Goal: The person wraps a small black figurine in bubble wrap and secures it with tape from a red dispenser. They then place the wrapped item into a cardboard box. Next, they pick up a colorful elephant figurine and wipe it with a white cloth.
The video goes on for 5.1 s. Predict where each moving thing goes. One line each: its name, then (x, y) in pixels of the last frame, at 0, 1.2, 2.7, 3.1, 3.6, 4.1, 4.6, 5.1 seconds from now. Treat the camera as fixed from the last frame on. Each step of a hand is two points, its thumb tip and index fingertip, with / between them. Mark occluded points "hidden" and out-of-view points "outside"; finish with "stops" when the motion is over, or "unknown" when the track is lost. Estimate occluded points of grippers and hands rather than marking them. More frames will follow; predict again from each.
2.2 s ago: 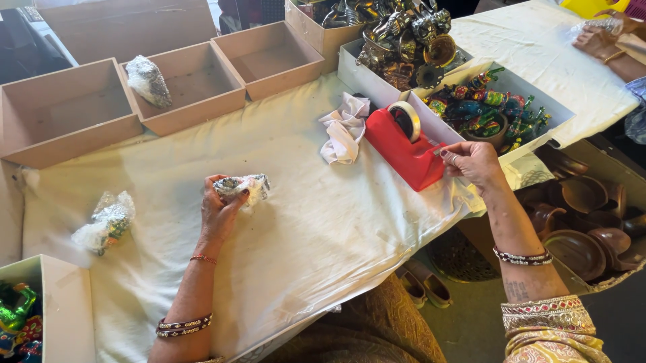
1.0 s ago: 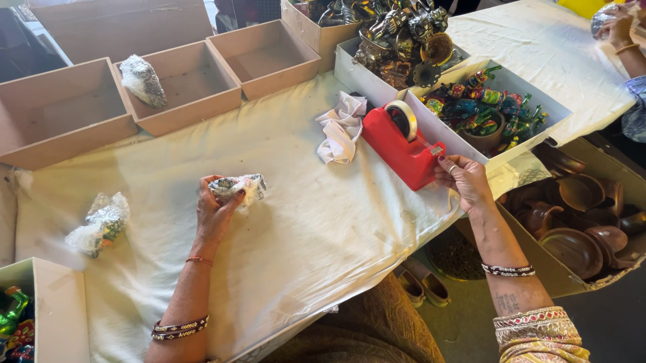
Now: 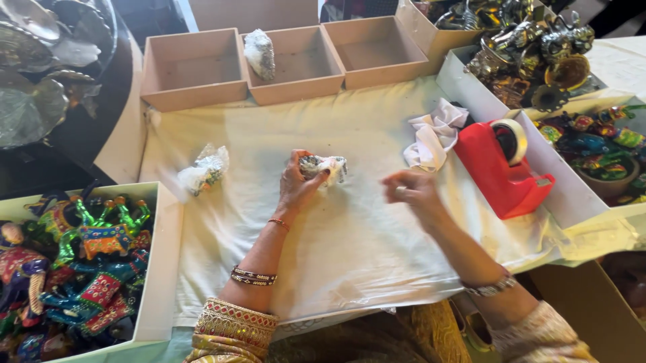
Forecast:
small bubble-wrapped figurine: (323, 167) (325, 163) (318, 164) (319, 165) (310, 157) (310, 158) (311, 160) (315, 158)
left hand: (327, 170)/(310, 156) (328, 171)/(313, 153) (319, 161)/(304, 152) (319, 160)/(304, 152) (311, 154)/(298, 149) (315, 157)/(299, 149) (315, 161)/(301, 156) (317, 156)/(313, 146)
right hand: (391, 188)/(385, 184) (332, 166)/(336, 176) (332, 165)/(341, 182) (337, 158)/(345, 177) (334, 167)/(334, 158) (331, 170)/(331, 158) (331, 177)/(323, 160) (338, 167)/(324, 155)

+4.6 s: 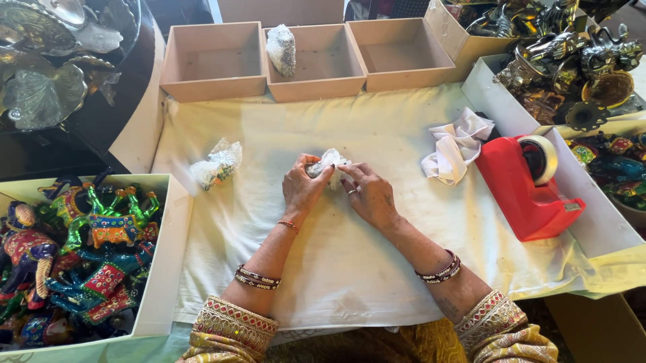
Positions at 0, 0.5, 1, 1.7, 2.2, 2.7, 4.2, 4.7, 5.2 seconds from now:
left hand: (331, 167)/(317, 160) (333, 162)/(330, 151) (339, 169)/(324, 151) stops
right hand: (346, 184)/(339, 167) (355, 175)/(342, 162) (353, 175)/(348, 162) (353, 171)/(352, 160) (428, 152)/(426, 144) (584, 188)/(589, 187) (573, 208)/(581, 202) (573, 211)/(570, 213) (578, 210)/(566, 215)

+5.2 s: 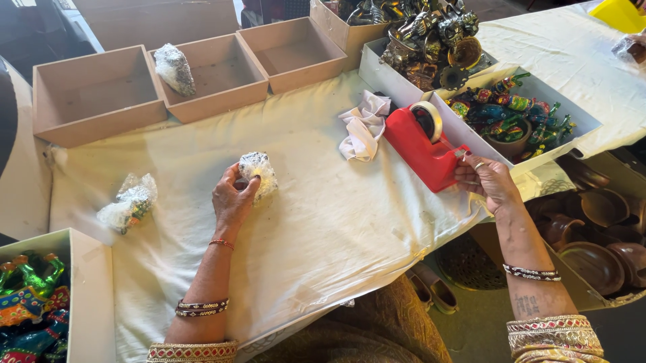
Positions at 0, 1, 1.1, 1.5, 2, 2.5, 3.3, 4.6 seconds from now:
small bubble-wrapped figurine: (257, 174) (256, 175) (257, 175) (256, 174) (258, 171) (259, 171) (259, 163) (257, 161)
right hand: (469, 156)/(462, 162) (470, 157)/(464, 162) (468, 159)/(466, 161) (466, 158)/(464, 163) (469, 170)/(465, 166) (401, 176)/(396, 166) (267, 168)/(272, 174) (265, 172)/(284, 176)

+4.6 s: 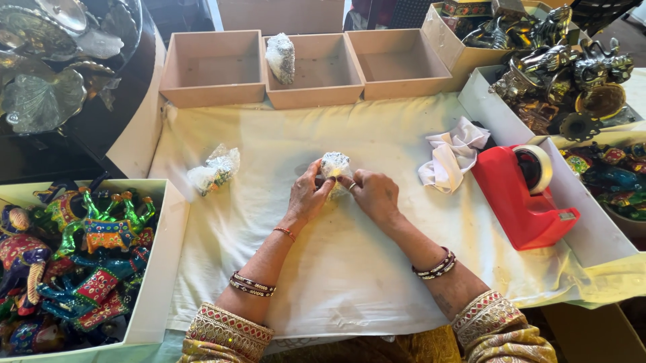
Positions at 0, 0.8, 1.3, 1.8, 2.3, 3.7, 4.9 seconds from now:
small bubble-wrapped figurine: (335, 168) (329, 169) (331, 173) (348, 176) (339, 178) (372, 55) (370, 71)
left hand: (333, 179)/(324, 158) (328, 175)/(315, 154) (332, 178)/(327, 160) (342, 190)/(345, 165) (340, 189)/(332, 162) (339, 185)/(337, 177) (338, 183)/(338, 177)
right hand: (339, 181)/(356, 189) (342, 182)/(352, 181) (349, 173)/(349, 152) (362, 163)/(356, 154) (339, 188)/(340, 159) (380, 58)/(388, 50) (392, 66)/(394, 74)

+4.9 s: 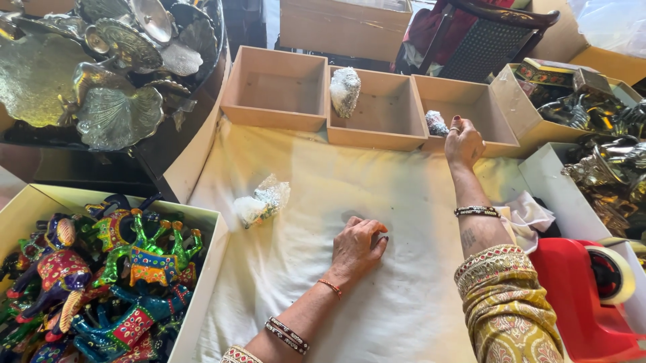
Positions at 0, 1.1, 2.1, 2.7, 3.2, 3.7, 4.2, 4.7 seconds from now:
white wiping cloth: (525, 220) (433, 261) (406, 263) (425, 263) (398, 267) (402, 267) (406, 266) (409, 268)
green and orange elephant figurine: (152, 262) (152, 262) (152, 262) (152, 262) (152, 262) (152, 262) (152, 262) (164, 240)
left hand: (383, 239)/(383, 233) (394, 267)/(393, 241) (384, 255)/(388, 240) (396, 258)/(408, 240) (387, 253)/(389, 237) (386, 264)/(385, 243) (175, 283)/(186, 253) (180, 254)/(147, 220)
right hand: (455, 117)/(454, 125) (424, 220)/(425, 222) (407, 252)/(413, 218) (425, 250)/(425, 235) (390, 271)/(387, 236) (400, 258)/(392, 240) stops

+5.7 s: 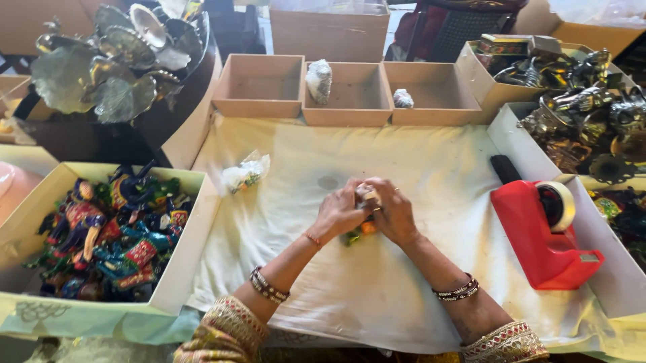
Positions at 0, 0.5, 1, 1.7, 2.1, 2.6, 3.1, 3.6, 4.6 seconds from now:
white wiping cloth: (365, 193) (379, 185) (375, 199) (366, 199) (364, 194) (371, 188) (372, 187) (369, 196) (350, 197)
green and orange elephant figurine: (359, 228) (365, 217) (363, 215) (361, 216) (353, 205) (351, 203) (350, 204) (343, 193) (365, 203)
left hand: (370, 210)/(360, 189) (348, 240)/(359, 207) (360, 238)/(357, 204) (362, 237)/(354, 203) (355, 231)/(346, 195) (356, 233)/(344, 199) (359, 237)/(346, 199) (349, 201)/(343, 188) (355, 213)/(347, 193)
right hand: (374, 195)/(372, 179) (384, 184)/(385, 173) (377, 192)/(379, 182) (365, 191)/(368, 183) (361, 194)/(363, 182) (373, 193)/(371, 182) (373, 189)/(374, 179) (371, 187)/(367, 180) (343, 214)/(334, 195)

